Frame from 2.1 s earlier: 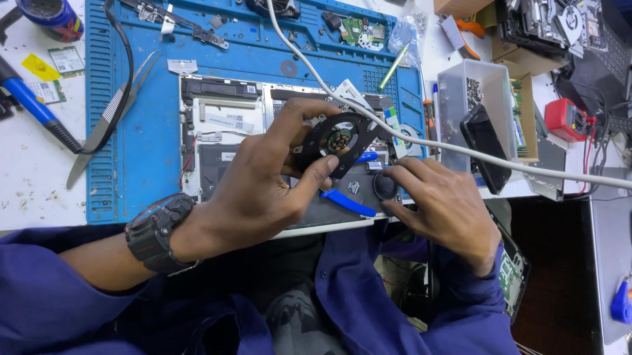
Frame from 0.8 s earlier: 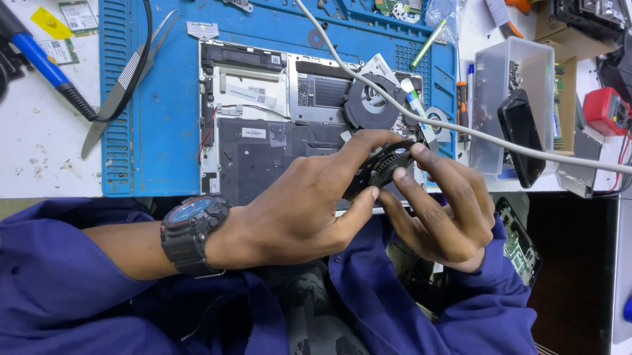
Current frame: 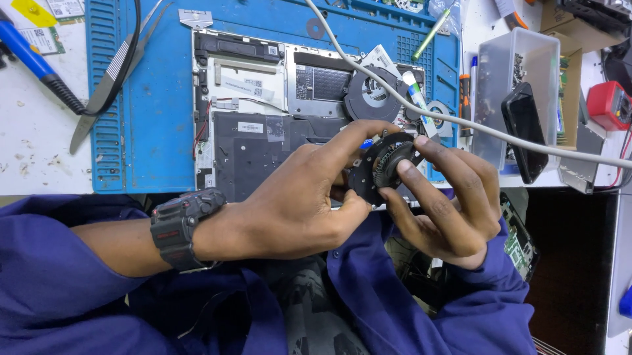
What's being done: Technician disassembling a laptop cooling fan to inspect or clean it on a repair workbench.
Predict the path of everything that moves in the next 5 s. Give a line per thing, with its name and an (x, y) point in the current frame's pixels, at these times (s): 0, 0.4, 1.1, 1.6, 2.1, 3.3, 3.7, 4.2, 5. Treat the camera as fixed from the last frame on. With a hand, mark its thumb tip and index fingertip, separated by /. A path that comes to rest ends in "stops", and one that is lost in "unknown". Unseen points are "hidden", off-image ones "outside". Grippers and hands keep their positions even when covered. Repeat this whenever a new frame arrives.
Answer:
black fan base plate with motor: (380, 168) (373, 166) (413, 203) (418, 212) (413, 216) (405, 201) (414, 180) (421, 177) (428, 193)
round black fan impeller: (396, 165) (386, 166) hidden hidden hidden hidden (407, 186) (424, 189) (424, 193)
left hand: (370, 190)/(402, 139) (387, 185)/(393, 145) (389, 202)/(407, 195) (398, 192)/(414, 196) (402, 195)/(418, 200) (392, 201)/(411, 193) (398, 182)/(420, 169) (414, 215)/(434, 176) (406, 226)/(416, 205)
right hand: (387, 182)/(405, 166) (385, 186)/(395, 172) (436, 215)/(426, 193) (446, 218)/(426, 200) (437, 222)/(418, 199) (408, 216)/(414, 196) (393, 229)/(407, 185) (401, 244)/(410, 184) (414, 238)/(450, 196)

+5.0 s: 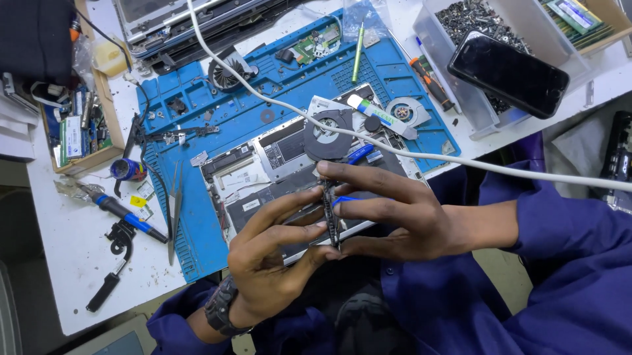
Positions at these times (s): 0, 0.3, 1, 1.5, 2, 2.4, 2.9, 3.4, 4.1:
round black fan impeller: (328, 214) (327, 216) (324, 219) (333, 228) (328, 227) (328, 225) (328, 225) (324, 225) (318, 220)
left hand: (333, 245)/(323, 227) (332, 242)/(316, 216) (324, 240)/(317, 226) (330, 245)/(322, 232) (332, 251)/(317, 230) (332, 249)/(316, 226) (330, 245)/(315, 227) (331, 246)/(312, 226) (321, 244)/(309, 224)
right hand: (344, 252)/(337, 211) (344, 257)/(336, 204) (348, 257)/(344, 216) (350, 252)/(350, 213) (350, 254)/(351, 217) (345, 255)/(343, 214) (353, 254)/(344, 212) (353, 250)/(344, 207) (364, 248)/(349, 202)

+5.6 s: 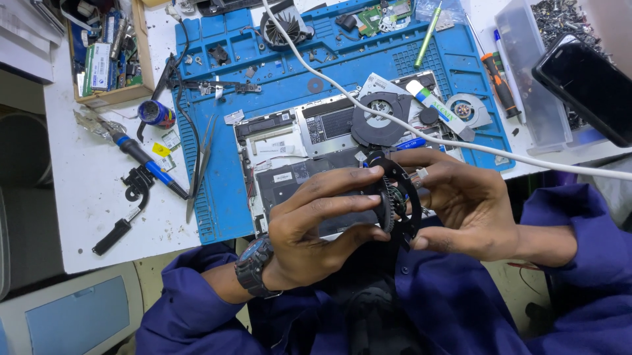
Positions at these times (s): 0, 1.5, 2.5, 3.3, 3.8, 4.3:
black fan base plate with motor: (403, 199) (397, 200) (397, 194) (399, 226) (395, 226) (394, 232)
left hand: (385, 229)/(373, 198) (386, 227)/(375, 199) (386, 213)/(388, 209) (375, 231)/(396, 219) (388, 238)/(392, 225) (395, 250)/(394, 240)
right hand: (418, 239)/(419, 181) (410, 241)/(399, 192) (415, 256)/(399, 198) (403, 232)/(395, 215) (399, 230)/(393, 220) (420, 240)/(397, 224)

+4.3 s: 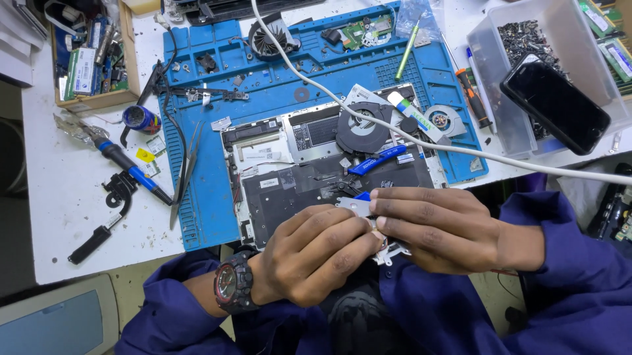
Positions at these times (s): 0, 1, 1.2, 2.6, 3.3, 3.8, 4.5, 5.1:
black fan base plate with motor: (375, 229) (387, 249) (384, 243) (383, 236) (380, 241) (375, 265) (377, 260) (385, 282)
round black fan impeller: hidden hidden hidden hidden hidden hidden (381, 267) (383, 288)
left hand: (376, 245)/(375, 236) (376, 255)/(383, 241) (377, 246)/(383, 234) (376, 234)/(377, 230) (374, 254)/(362, 243) (380, 275)/(369, 264) (383, 270)/(372, 261) (373, 300)/(366, 296)
right hand: (399, 236)/(378, 222) (403, 253)/(388, 234) (404, 255)/(386, 234) (397, 239)/(383, 230) (392, 253)/(380, 240) (386, 259)/(382, 265) (394, 270)/(393, 264) (389, 287)/(408, 287)

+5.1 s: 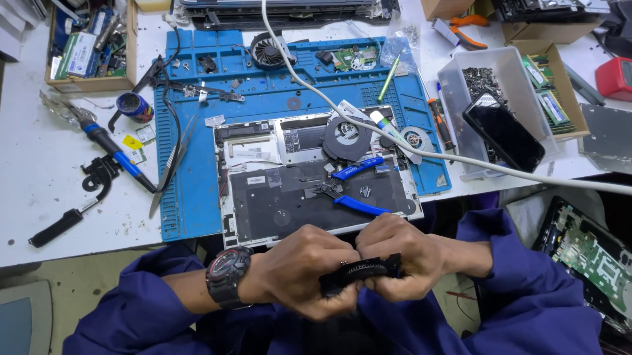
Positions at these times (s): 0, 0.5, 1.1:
black fan base plate with motor: (363, 269) (352, 229) (344, 213)
round black fan impeller: (361, 275) (355, 234) (344, 219)
left hand: (352, 286)/(346, 282) (349, 246)/(339, 238) (341, 228)/(340, 210)
right hand: (367, 273)/(384, 274) (360, 241)/(362, 241) (349, 227)/(347, 213)

